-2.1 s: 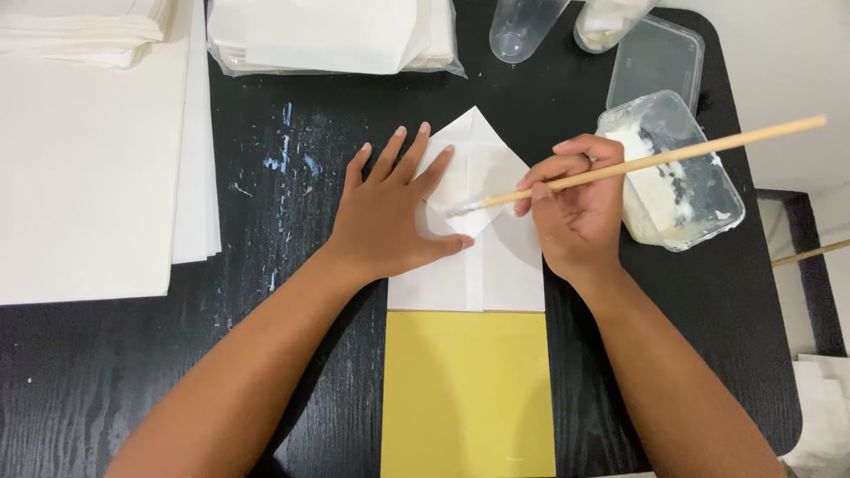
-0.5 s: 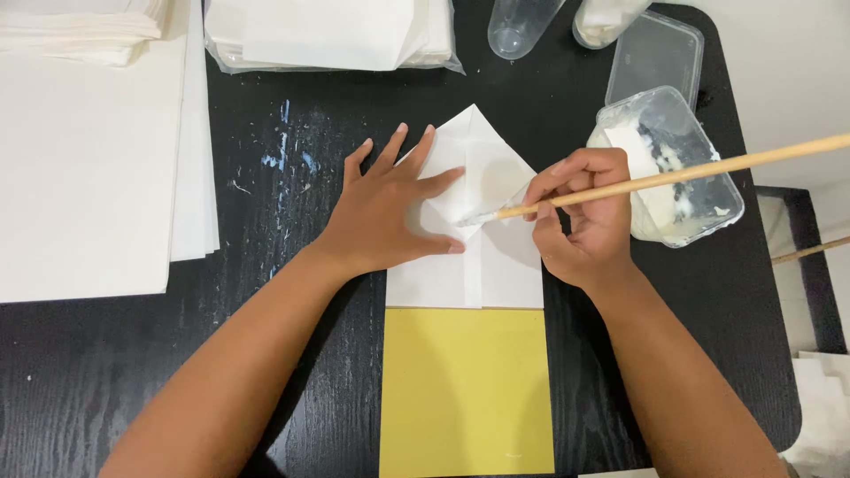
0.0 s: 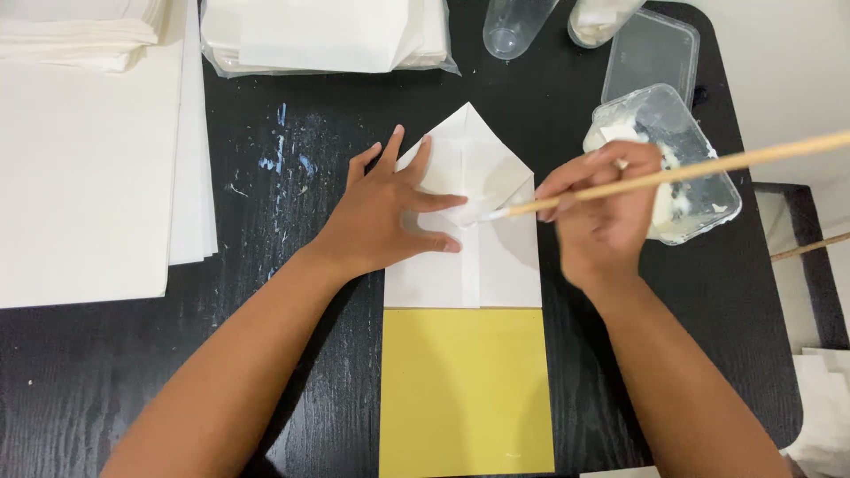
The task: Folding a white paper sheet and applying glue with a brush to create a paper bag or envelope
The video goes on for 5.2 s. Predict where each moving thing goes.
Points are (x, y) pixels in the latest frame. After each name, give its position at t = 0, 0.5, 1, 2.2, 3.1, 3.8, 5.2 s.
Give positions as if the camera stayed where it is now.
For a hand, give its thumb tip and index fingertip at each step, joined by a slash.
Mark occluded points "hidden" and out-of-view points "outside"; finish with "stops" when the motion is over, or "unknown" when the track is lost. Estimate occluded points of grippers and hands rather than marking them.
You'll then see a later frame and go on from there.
long wooden glue brush: (677, 174) (623, 135) (661, 127) (687, 137) (642, 141) (728, 139) (674, 158)
left hand: (462, 256)/(459, 203) (460, 258)/(456, 212) (462, 257)/(457, 215) (461, 255)/(457, 206) (459, 255)/(459, 206) (459, 255)/(457, 209) (448, 245)/(462, 187)
right hand: (556, 196)/(600, 167) (558, 162)/(584, 138) (587, 147)/(618, 130) (583, 163)/(613, 137) (556, 177)/(580, 151) (610, 156)/(642, 139) (644, 156)/(663, 132)

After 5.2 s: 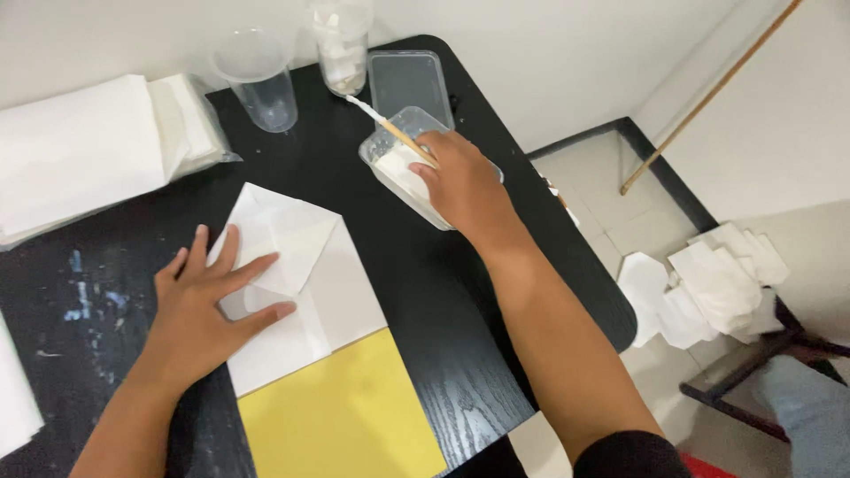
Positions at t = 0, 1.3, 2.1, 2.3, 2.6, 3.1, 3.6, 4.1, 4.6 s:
left hand: (284, 312)/(276, 257) (259, 293)/(262, 267) (254, 268)/(264, 246) (254, 281)/(260, 260) (245, 294)/(249, 278) (240, 310)/(239, 295) (262, 301)/(252, 273) (268, 299)/(253, 265) (281, 297)/(240, 244)
right hand: (418, 168)/(422, 145) (317, 280)/(284, 252) (299, 257)/(285, 252) (307, 265)/(293, 258) (310, 261)/(298, 256) (313, 269)/(304, 261) (301, 270)/(278, 255) (312, 261)/(319, 262) (290, 278)/(257, 240)

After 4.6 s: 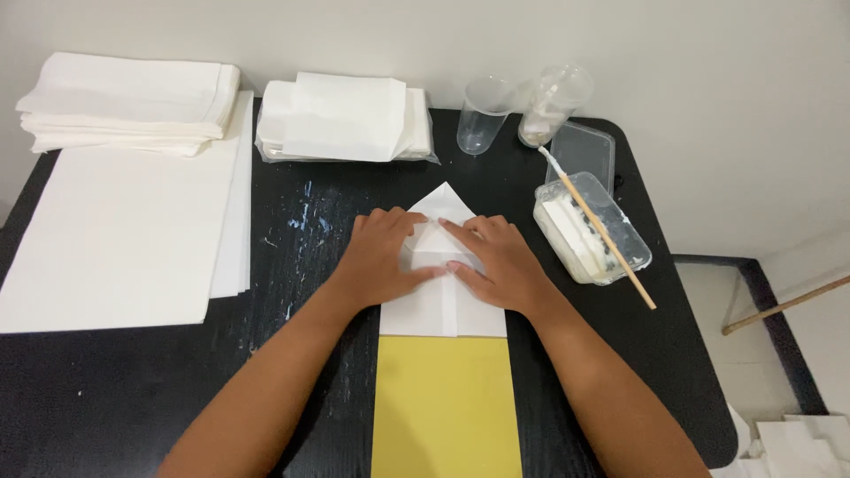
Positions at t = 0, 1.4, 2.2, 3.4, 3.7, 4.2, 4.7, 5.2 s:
long wooden glue brush: (596, 226) (596, 226) (596, 226) (596, 226) (596, 226) (603, 223) (660, 215) (748, 184)
left hand: (440, 274)/(427, 222) (424, 268)/(422, 246) (426, 254)/(415, 248) (420, 252)/(410, 252) (416, 241)/(416, 242) (422, 247)/(411, 246) (424, 245)/(418, 244) (418, 249)/(415, 249)
right hand: (451, 263)/(440, 224) (475, 262)/(473, 256) (449, 259)/(439, 232) (485, 260)/(483, 261) (564, 216)/(570, 208) (593, 233)/(578, 224) (643, 204)/(639, 185) (689, 191)/(670, 200)

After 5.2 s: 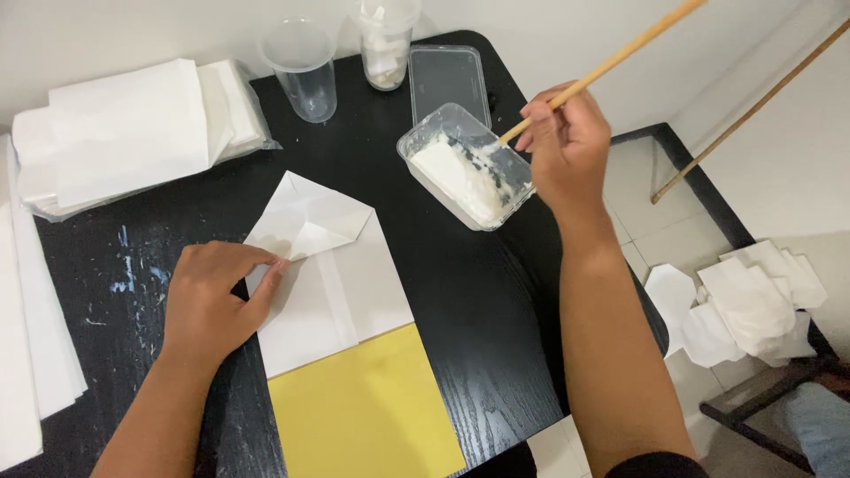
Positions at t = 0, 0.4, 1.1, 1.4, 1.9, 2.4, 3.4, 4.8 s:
long wooden glue brush: (598, 72) (564, 76) (593, 70) (618, 71) (563, 101) (517, 119) (448, 173) (418, 199)
folded white paper bag: (320, 270) (320, 269) (323, 269) (320, 269) (322, 267) (351, 313) (345, 316) (339, 316)
yellow template board: (365, 420) (365, 420) (365, 420) (365, 420) (365, 420) (387, 457) (370, 445) (360, 443)
left hand: (277, 265)/(275, 266) (277, 264)/(274, 265) (259, 255)/(270, 234) (264, 254)/(264, 222) (294, 254)/(271, 206) (325, 302)/(311, 258) (326, 284)/(320, 212) (316, 300)/(315, 206)
right hand: (539, 100)/(527, 115) (509, 108)/(506, 118) (542, 99)/(532, 107) (566, 88)/(554, 93) (564, 87)/(543, 101) (508, 107)/(497, 121) (391, 190)/(408, 178) (356, 217)/(361, 205)

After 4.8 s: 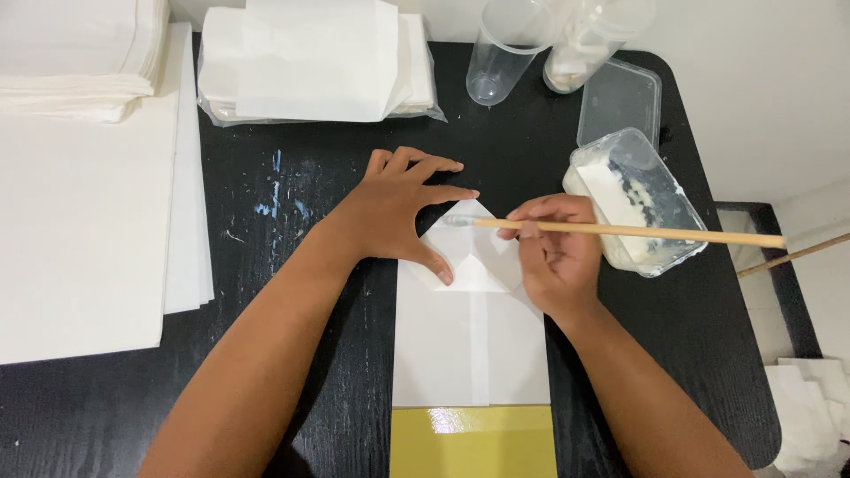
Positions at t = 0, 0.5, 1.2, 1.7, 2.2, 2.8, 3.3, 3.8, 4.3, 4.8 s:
long wooden glue brush: (614, 230) (617, 229) (650, 239) (637, 237) (622, 240) (671, 245) (637, 242) (645, 250) (664, 250) (659, 216)
folded white paper bag: (471, 316) (473, 316) (471, 314) (473, 312) (472, 313) (472, 311) (473, 297) stops
left hand: (459, 294)/(474, 196) (460, 293)/(471, 195) (459, 290)/(466, 175) (459, 291)/(464, 172) (460, 292)/(464, 170) (500, 293)/(479, 236) (498, 279)/(486, 225) stops
right hand: (524, 223)/(537, 214) (529, 218)/(540, 213) (559, 211)/(578, 207) (545, 219)/(562, 213) (531, 222)/(543, 214) (571, 211)/(598, 207) (548, 210)/(559, 211) (553, 218)/(563, 227) (565, 219)/(571, 227) (557, 203)/(572, 202)

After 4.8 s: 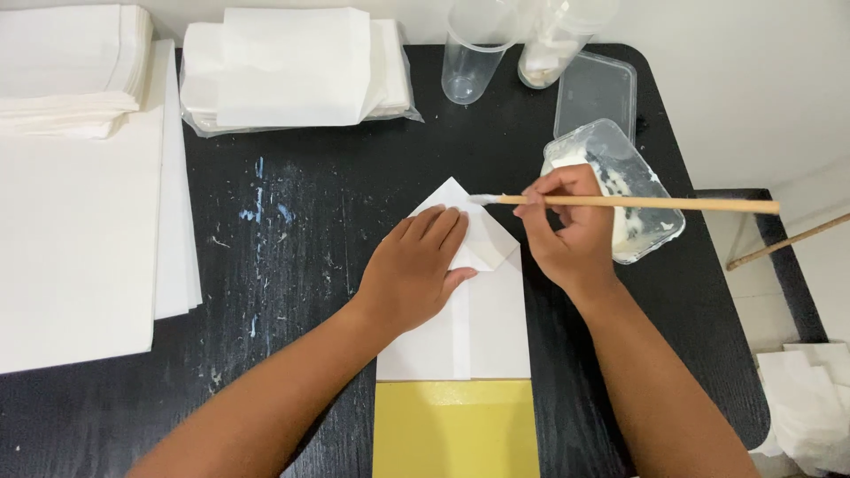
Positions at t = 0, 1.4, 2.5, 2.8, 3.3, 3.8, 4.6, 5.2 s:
long wooden glue brush: (624, 202) (611, 220) (599, 225) (568, 240) (574, 235) (699, 228) (644, 180) (619, 197)
right hand: (528, 194)/(541, 192) (524, 198)/(529, 199) (517, 206)/(524, 205) (503, 209)/(503, 207) (507, 207)/(504, 200) (643, 171)/(627, 165) (635, 189)/(649, 146) (601, 184)/(598, 164)

